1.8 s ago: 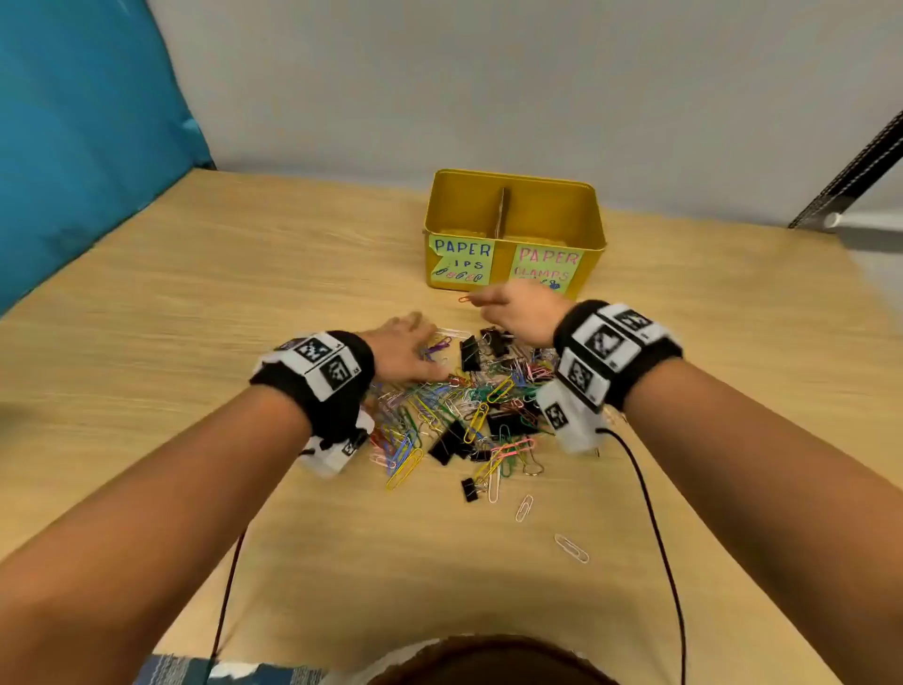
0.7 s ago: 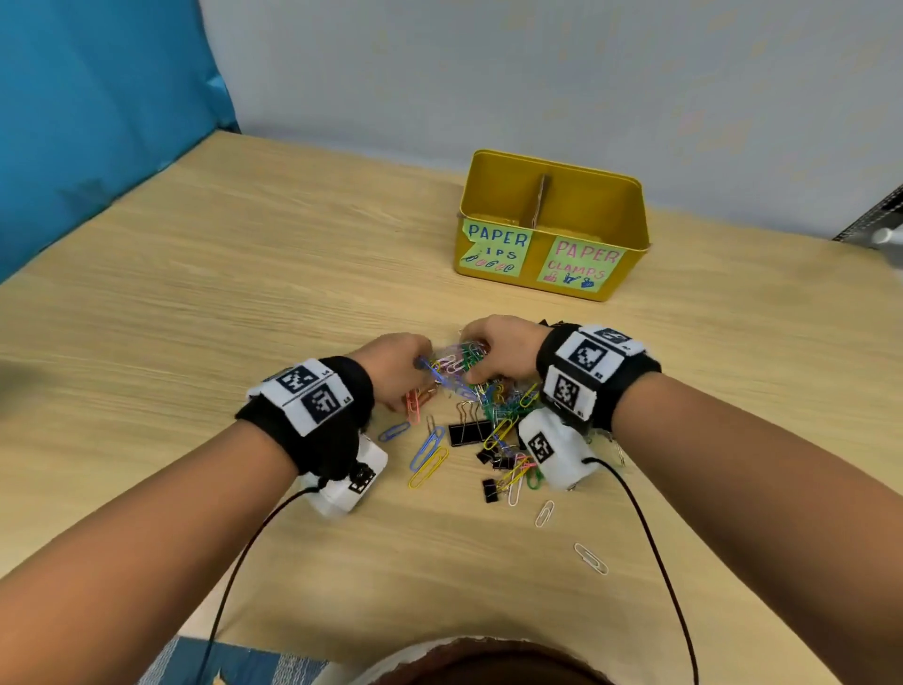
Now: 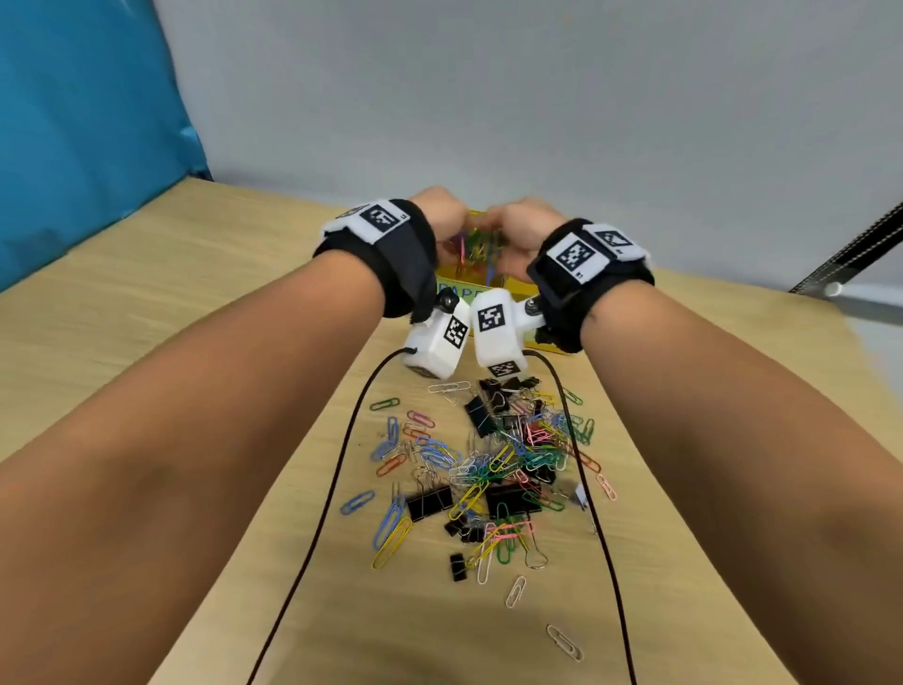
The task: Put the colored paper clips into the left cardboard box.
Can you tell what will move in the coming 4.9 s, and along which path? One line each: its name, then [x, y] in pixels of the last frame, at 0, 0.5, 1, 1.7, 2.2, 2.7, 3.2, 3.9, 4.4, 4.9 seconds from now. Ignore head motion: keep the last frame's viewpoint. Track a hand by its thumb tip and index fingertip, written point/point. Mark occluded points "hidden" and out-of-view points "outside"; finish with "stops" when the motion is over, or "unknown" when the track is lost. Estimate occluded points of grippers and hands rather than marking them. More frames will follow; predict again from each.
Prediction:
medium black binder clip: [480, 415] [480, 415] [465, 398] [387, 344] [387, 344] [387, 344] [388, 338] [372, 336] stops
medium black binder clip: hidden hidden hidden [424, 386] [424, 416] hidden hidden [458, 342] stops
left hand: [469, 227]/[474, 229] [450, 435]/[460, 381] [442, 477]/[458, 405] [419, 450]/[417, 372] [404, 462]/[411, 395] [399, 417]/[399, 385] [409, 402]/[428, 355] [453, 406]/[467, 350] [458, 477]/[489, 413] [469, 455]/[477, 400]
right hand: [472, 236]/[469, 231] [493, 406]/[505, 394] [485, 436]/[468, 403] [480, 411]/[459, 390] [478, 382]/[455, 362] [464, 353]/[446, 346] [473, 367]/[425, 320] [509, 379]/[496, 348] [552, 400]/[527, 407] [550, 397]/[523, 393]

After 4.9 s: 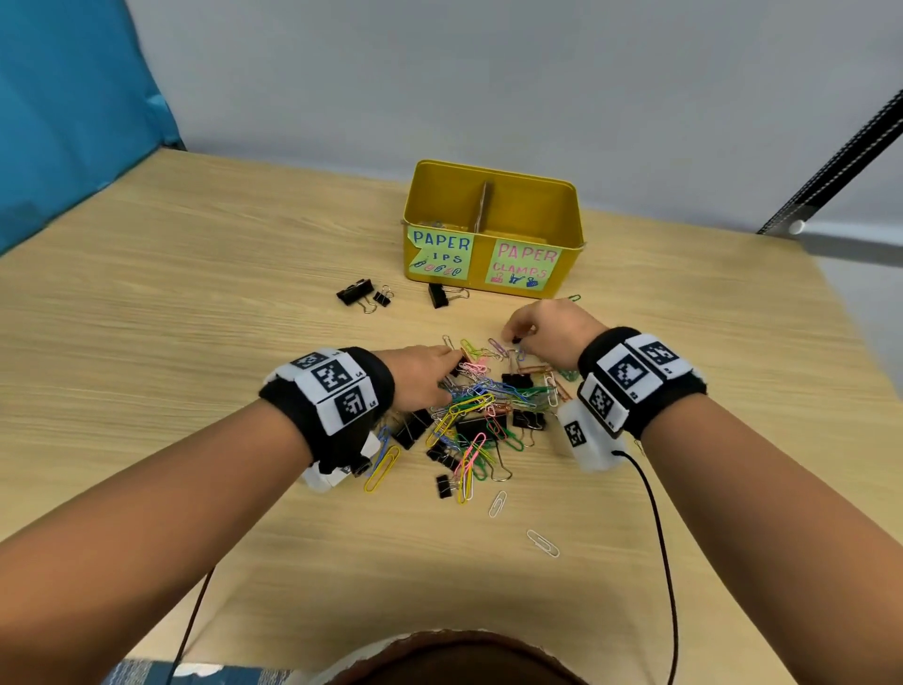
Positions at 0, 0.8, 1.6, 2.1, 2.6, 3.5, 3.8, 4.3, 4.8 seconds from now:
medium black binder clip: hidden hidden hidden hidden [484, 315] [462, 308] stops
large black binder clip: [412, 428] [412, 428] [412, 428] [412, 428] [412, 428] [421, 435] [407, 473] [417, 558] [417, 558]
extra-large black binder clip: [480, 427] [480, 427] [480, 427] [480, 427] [480, 427] [480, 427] [514, 436] [493, 481] [493, 481]
left hand: [452, 394]/[458, 346] [468, 384]/[461, 364] [479, 374]/[469, 363] [461, 378]/[465, 364] [427, 344]/[439, 341] [429, 437]/[430, 413] [416, 466]/[423, 457] [418, 460]/[407, 384] [445, 435]/[418, 375]
right hand: [525, 337]/[501, 337] [515, 375]/[533, 358] [490, 337]/[507, 351] [522, 400]/[541, 385] [510, 318]/[503, 289] [485, 408]/[490, 402] [504, 412]/[486, 409] [508, 411]/[501, 377] [450, 419]/[454, 366]

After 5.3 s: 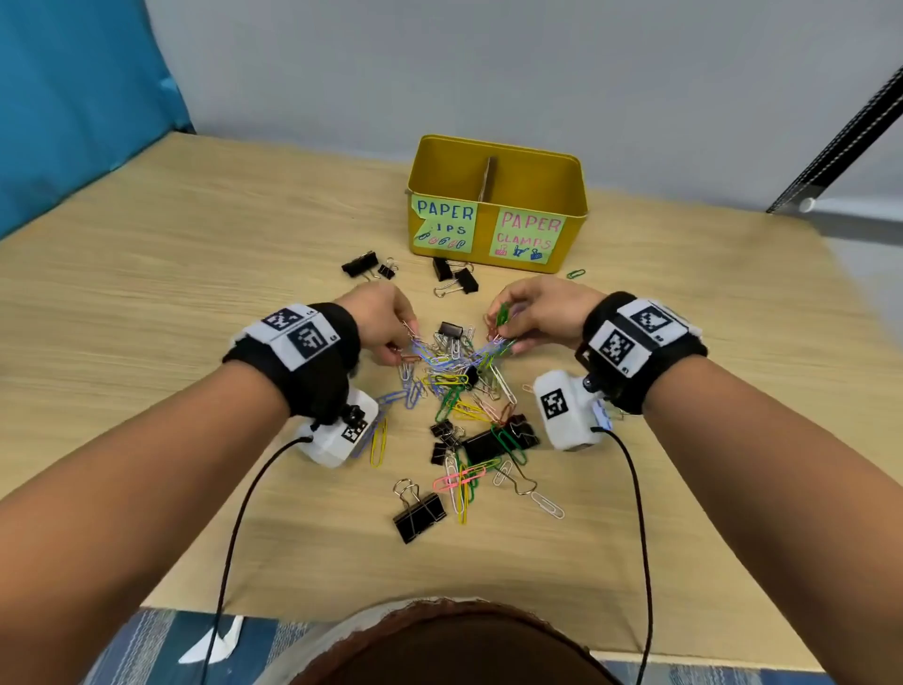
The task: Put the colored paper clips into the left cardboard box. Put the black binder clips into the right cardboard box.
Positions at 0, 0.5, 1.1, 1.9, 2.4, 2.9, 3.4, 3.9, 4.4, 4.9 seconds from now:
bunch of colored paper clips: [460, 353] [475, 129] [444, 190] hidden hidden hidden hidden hidden hidden hidden
small black binder clip: hidden [447, 326] [447, 326] [435, 298] stops
small black binder clip: hidden [522, 339] [522, 339] [493, 307] [487, 286] stops
extra-large black binder clip: [494, 443] [494, 443] [494, 443] [494, 443] [494, 443] [512, 418] [483, 435] [518, 477] [510, 523] [510, 523]
cluster of small black binder clips: [443, 438] [443, 438] [443, 438] [443, 438] [443, 438] [444, 452] [420, 482] stops
left hand: [405, 345]/[416, 344] [441, 159]/[447, 147] [439, 146]/[444, 131] [422, 303]/[450, 281] [416, 366]/[449, 360] [440, 431]/[449, 433] [424, 468]/[447, 457] [484, 487]/[461, 452] [487, 437]/[462, 421] [465, 406]/[451, 404]
right hand: [501, 334]/[491, 323] [496, 103]/[491, 77] [475, 156]/[465, 138] [502, 308]/[502, 303] [520, 349]/[498, 359] [531, 401]/[513, 386] [484, 440]/[474, 414] [508, 477]/[505, 455] [540, 465]/[521, 461] [560, 486]/[559, 472]

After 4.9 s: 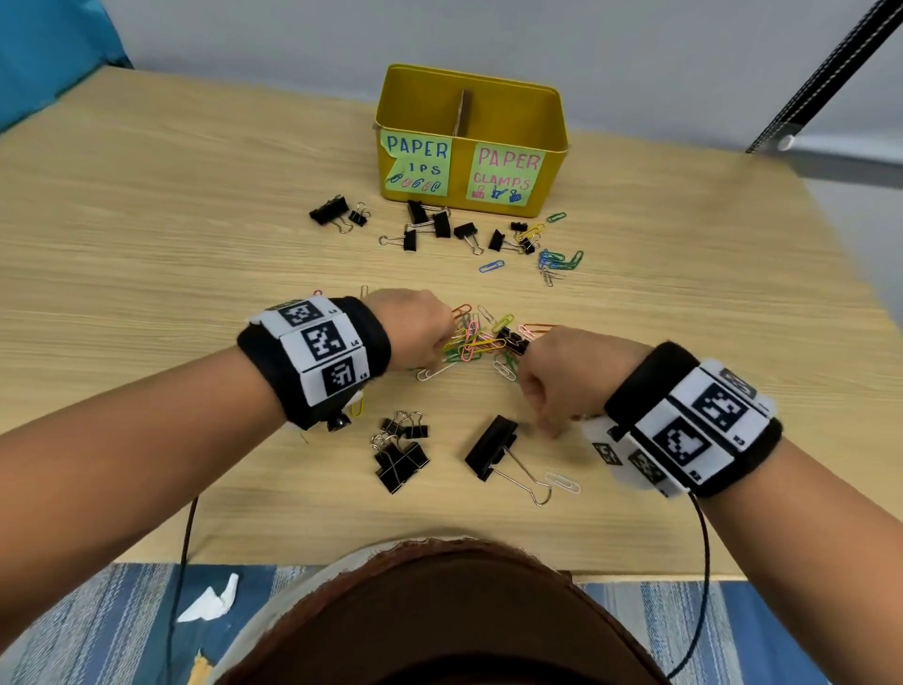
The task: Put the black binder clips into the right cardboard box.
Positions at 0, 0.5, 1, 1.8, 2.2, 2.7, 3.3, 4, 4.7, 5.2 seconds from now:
bunch of colored paper clips: hidden [433, 332] [482, 352] hidden hidden [446, 331] [464, 331] [446, 333] stops
light blue binder clip: [572, 357] [572, 357] [572, 357] [604, 386] [535, 337] [535, 337] [535, 337] [547, 331] hidden hidden
medium black binder clip: [514, 340] [504, 336] [517, 372] [538, 433] stops
left hand: [446, 353]/[431, 351] [504, 446]/[502, 423] [463, 392]/[485, 341] [542, 362]/[577, 317] [509, 355]/[508, 320] [361, 326]/[364, 301] [452, 312]/[477, 271] [386, 348]/[396, 278] [371, 387]/[373, 341] [364, 383]/[362, 357]
right hand: [543, 425]/[541, 412] [505, 377]/[517, 360] [505, 320]/[504, 316] [609, 369]/[596, 376] [558, 308]/[538, 308] [534, 263]/[525, 274] [575, 294]/[548, 262] [548, 337]/[547, 298] [602, 342]/[602, 344] [549, 334]/[542, 327]

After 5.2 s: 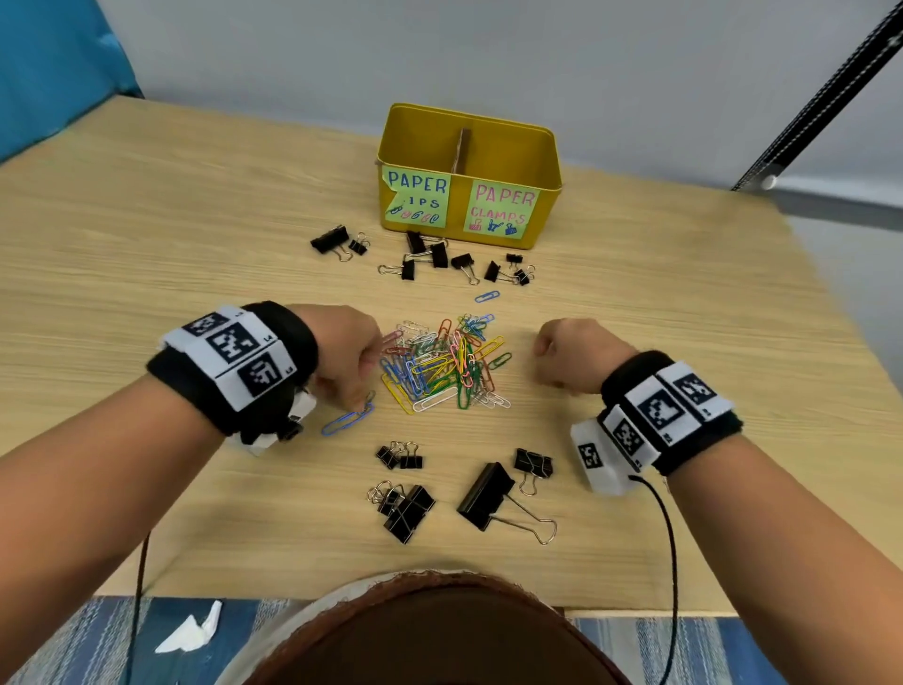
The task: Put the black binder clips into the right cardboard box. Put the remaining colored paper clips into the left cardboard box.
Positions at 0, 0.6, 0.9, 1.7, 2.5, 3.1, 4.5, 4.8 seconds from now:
bunch of colored paper clips: [440, 363] [438, 361] [447, 340] [422, 124] hidden hidden hidden hidden
bunch of colored paper clips: hidden hidden hidden [450, 352] [447, 370] [439, 360] [441, 328] [440, 209]
left hand: [360, 411]/[358, 385] [412, 410]/[437, 330] [421, 336]/[427, 319] [418, 120]/[420, 128] [409, 340]/[436, 324] [401, 323]/[430, 285] [406, 331]/[422, 319] [404, 220]/[424, 211]
right hand: [542, 365]/[536, 358] [450, 388]/[446, 315] [458, 337]/[451, 322] [425, 110]/[433, 103] [478, 336]/[459, 330] [496, 313]/[474, 289] [447, 340]/[441, 331] [451, 223]/[449, 207]

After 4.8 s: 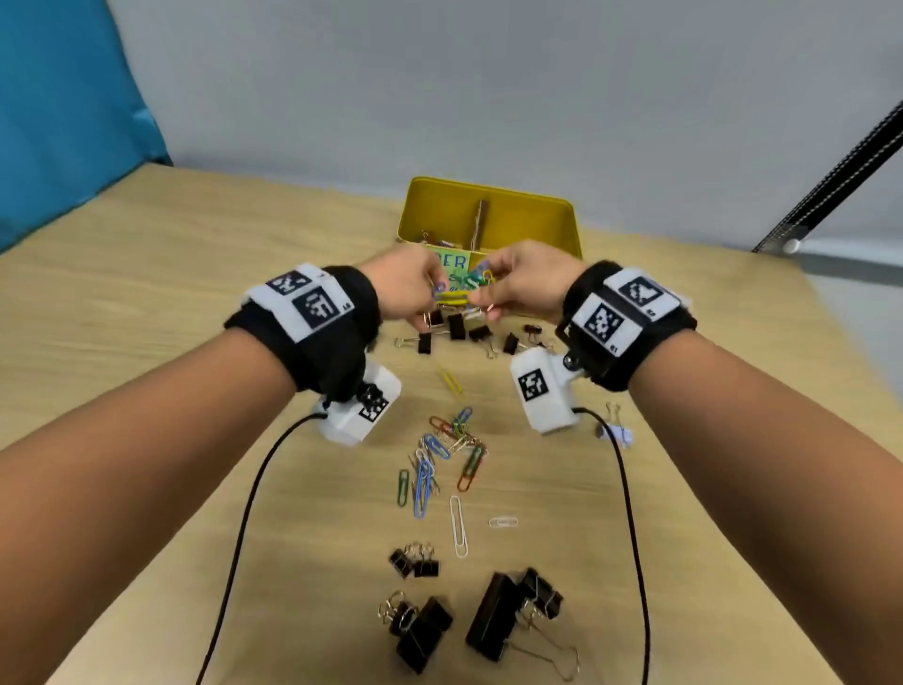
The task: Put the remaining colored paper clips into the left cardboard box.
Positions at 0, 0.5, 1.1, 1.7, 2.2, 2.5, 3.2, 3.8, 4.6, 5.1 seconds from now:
bunch of colored paper clips: [460, 290] [443, 239] hidden hidden hidden hidden hidden hidden hidden hidden
bunch of colored paper clips: [437, 455] [437, 455] [445, 459] [448, 459] [446, 421] [451, 284] [429, 238] hidden hidden hidden
left hand: [422, 300]/[444, 295] [424, 201]/[431, 184] [433, 462]/[452, 431] [436, 459]/[437, 437] [440, 428]/[441, 420] [440, 293]/[440, 283] [438, 366]/[445, 349] [447, 458]/[456, 431] [446, 457]/[443, 448] [401, 417]/[427, 424]
right hand: [471, 303]/[470, 289] [453, 203]/[453, 201] [477, 443]/[453, 430] [447, 480]/[451, 439] [466, 432]/[458, 426] [474, 294]/[471, 281] [472, 343]/[451, 340] [471, 470]/[473, 454] [476, 470]/[463, 465] [489, 455]/[509, 491]

